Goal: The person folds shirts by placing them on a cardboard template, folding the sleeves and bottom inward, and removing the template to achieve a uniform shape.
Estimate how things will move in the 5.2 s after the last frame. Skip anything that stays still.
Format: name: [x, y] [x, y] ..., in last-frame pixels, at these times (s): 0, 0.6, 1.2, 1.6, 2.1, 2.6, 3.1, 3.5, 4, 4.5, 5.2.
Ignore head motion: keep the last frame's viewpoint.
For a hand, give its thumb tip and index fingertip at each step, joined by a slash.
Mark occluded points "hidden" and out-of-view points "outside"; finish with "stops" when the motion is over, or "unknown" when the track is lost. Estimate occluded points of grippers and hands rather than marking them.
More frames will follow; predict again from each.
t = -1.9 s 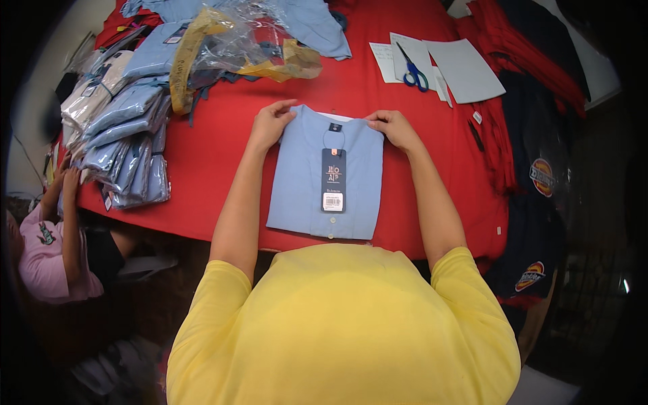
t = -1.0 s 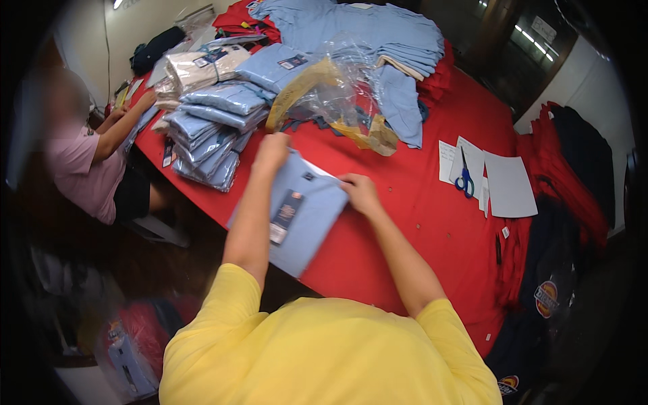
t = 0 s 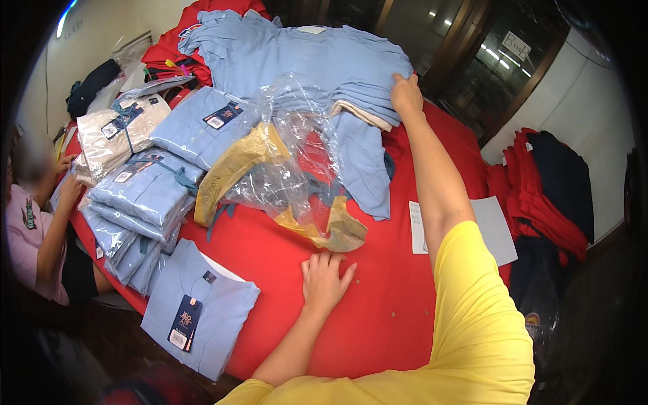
light blue buttoned shirt: [319, 53] [522, 304] [519, 364] [395, 360] [383, 353] [384, 348] [382, 347] [381, 348] [382, 345] stops
black thread snips: [479, 303] [479, 303] [479, 303] [479, 303] [479, 303] [479, 303] [472, 294] [453, 312] [400, 351] [395, 351] [402, 351]
left hand: [352, 267]/[342, 259] [331, 244]/[324, 225] [388, 221]/[395, 207] [286, 369]/[265, 353] [365, 367]/[365, 364] [368, 364]/[372, 354] [377, 338]/[375, 333] [376, 354]/[378, 350] [374, 355]/[374, 348] [375, 355]/[376, 348] [379, 351]/[375, 346]
right hand: [397, 86]/[395, 82] [569, 318]/[567, 315] [571, 355]/[570, 351] [455, 388]/[456, 382] [386, 359]/[383, 353] [377, 354]/[381, 347] [471, 296]/[476, 292] [456, 311]/[453, 303] [395, 353]/[393, 344] [385, 350]/[385, 343] [393, 353]/[397, 343]

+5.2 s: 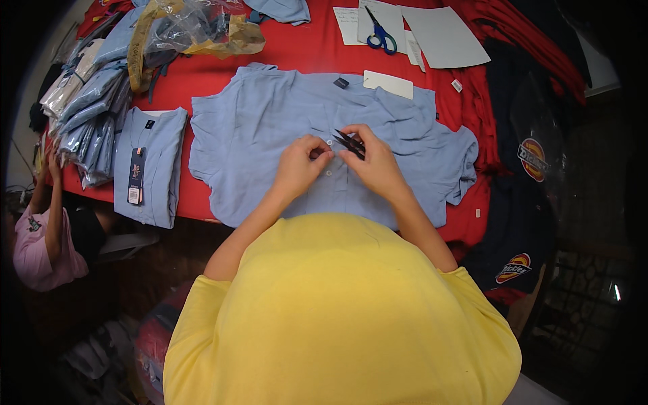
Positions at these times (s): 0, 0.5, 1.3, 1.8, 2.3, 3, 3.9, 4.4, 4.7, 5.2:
black thread snips: [350, 144] [346, 159] [345, 146] [349, 172] [340, 176] [335, 174] [377, 96] [429, 64] [423, 57] [423, 57]
left hand: [330, 156]/[325, 151] [329, 149]/[324, 148] [327, 135]/[323, 133] [320, 184]/[316, 179] [319, 182]/[313, 177] [205, 231]/[194, 236] [313, 174]/[318, 157] [256, 90]/[256, 74] [288, 105]/[295, 89] [292, 186]/[297, 182]
right hand: [345, 153]/[347, 141] [345, 167]/[347, 153] [344, 155]/[347, 142] [348, 184]/[351, 169] [343, 185]/[343, 173] [334, 182]/[336, 169] [368, 104]/[371, 96] [427, 73]/[431, 62] [393, 85]/[393, 80] [401, 161]/[399, 157]

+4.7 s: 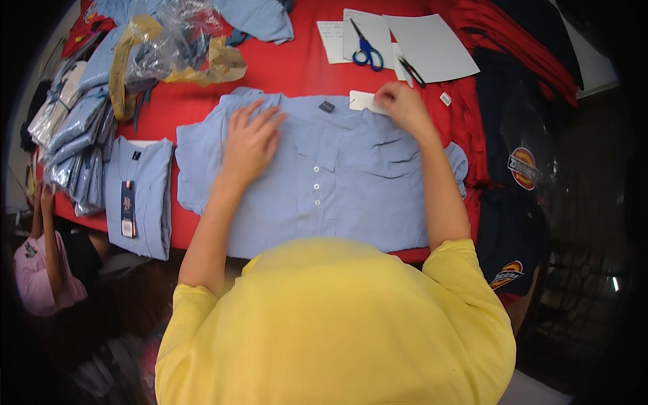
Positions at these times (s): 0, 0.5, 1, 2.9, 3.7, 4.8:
light blue buttoned shirt: [319, 177] [320, 182] [321, 182] [572, 123] [321, 145] outside
left hand: [273, 131]/[278, 115] [281, 217]/[286, 213] [287, 237]/[295, 229] unknown
right hand: [379, 102]/[380, 96] [390, 182]/[387, 178] [381, 205]/[378, 197] unknown

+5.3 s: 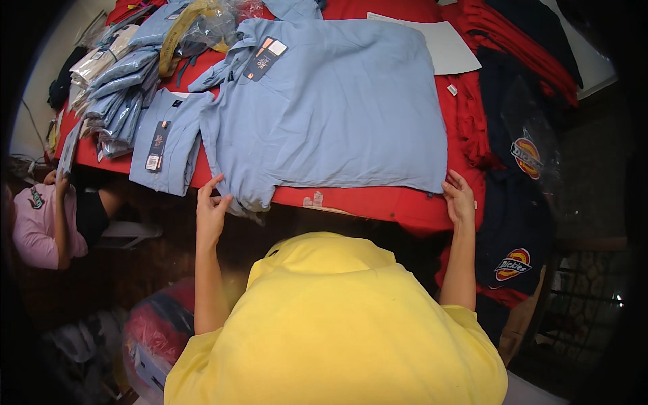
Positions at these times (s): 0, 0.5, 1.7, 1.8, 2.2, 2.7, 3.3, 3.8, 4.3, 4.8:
light blue buttoned shirt: [329, 111] [330, 121] [330, 121] [330, 121] [330, 121] [330, 121] [330, 121] [329, 123] [324, 120] [317, 119]
black thread snips: [363, 25] [363, 25] [363, 25] [363, 25] [363, 25] [363, 25] [363, 25] [363, 25] [363, 25] [383, 11]
clear plastic bag with yellow tape: [200, 30] [200, 30] [196, 9] outside [197, 9] [221, 16] outside outside stops
bunch of dark blue fabric strips: hidden hidden [241, 36] [241, 36] [205, 35] [214, 29] stops
loose light blue cloth: [294, 8] [294, 8] [294, 8] [294, 8] [294, 8] outside outside stops
left hand: [230, 199]/[226, 180] [239, 147]/[234, 132] [221, 3]/[221, 13] [240, 11]/[234, 15] [235, 15]/[227, 11] [316, 20]/[320, 10] outside [254, 50]/[242, 48] [238, 56]/[224, 51] [242, 42]/[232, 42]
right hand: [446, 181]/[450, 170] [434, 159]/[445, 144] [417, 66]/[416, 56] [415, 65]/[415, 55] [412, 62]/[410, 56] [416, 65]/[415, 60] [409, 59]/[412, 51] [429, 58]/[430, 56] [405, 42]/[409, 45] [388, 22]/[392, 23]

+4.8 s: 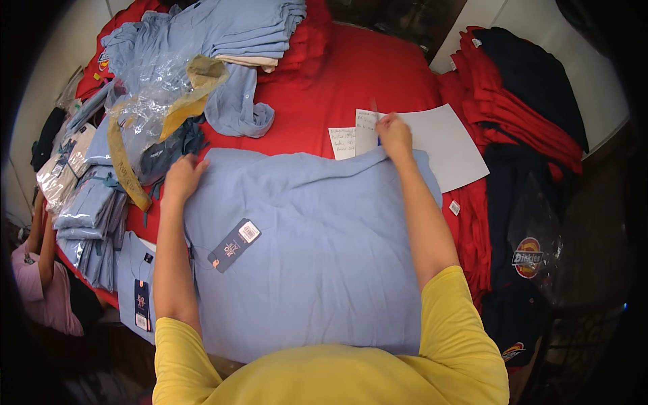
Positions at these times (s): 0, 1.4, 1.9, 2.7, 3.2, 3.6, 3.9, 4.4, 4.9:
light blue buttoned shirt: [304, 248] [337, 284] [342, 283] [342, 283] [324, 255] [322, 260] [306, 264] [319, 256] [328, 268]
black thread snips: [378, 114] [425, 189] [418, 169] [404, 146] stops
handwritten paper sheets: [357, 136] [357, 136] [379, 144] [384, 129] stops
left hand: [210, 164]/[199, 160] [233, 232]/[232, 205] [363, 178]/[359, 154] [267, 196]/[259, 168] [210, 138]/[199, 128] [242, 204]/[235, 184] [182, 190]/[184, 176] [202, 326]/[189, 326] [196, 328]/[184, 320]
right hand: [382, 122]/[387, 121] [443, 222]/[442, 224] [415, 176]/[421, 169] [430, 205]/[434, 195] [447, 178]/[452, 179] [424, 241]/[434, 226] [448, 261]/[456, 247] [437, 313]/[449, 310] [447, 335]/[455, 330]

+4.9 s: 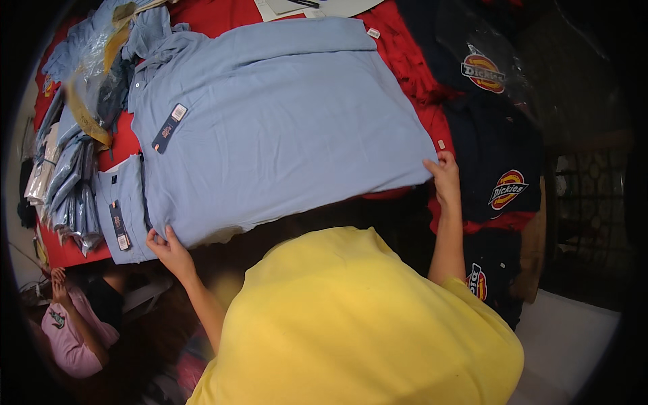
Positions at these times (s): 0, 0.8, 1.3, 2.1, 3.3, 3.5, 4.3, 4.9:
light blue buttoned shirt: [278, 132] [265, 120] [265, 120] [265, 120] [266, 119] [264, 118] [269, 104] [272, 105]
cardboard template sheet: [349, 6] [349, 6] [349, 6] [349, 6] outside outside [183, 133] [184, 143]
left hand: [168, 227]/[158, 226] [177, 155]/[171, 135] [144, 123]/[131, 113] [161, 123]/[146, 120] [141, 121]/[139, 127] [142, 117]/[138, 117] [153, 201]/[146, 197] [151, 204]/[144, 196]
right hand: [423, 164]/[431, 159] [359, 63]/[362, 55] [207, 24]/[209, 21] [178, 36]/[179, 34] outside outside [240, 122]/[217, 126] [239, 135]/[217, 139]

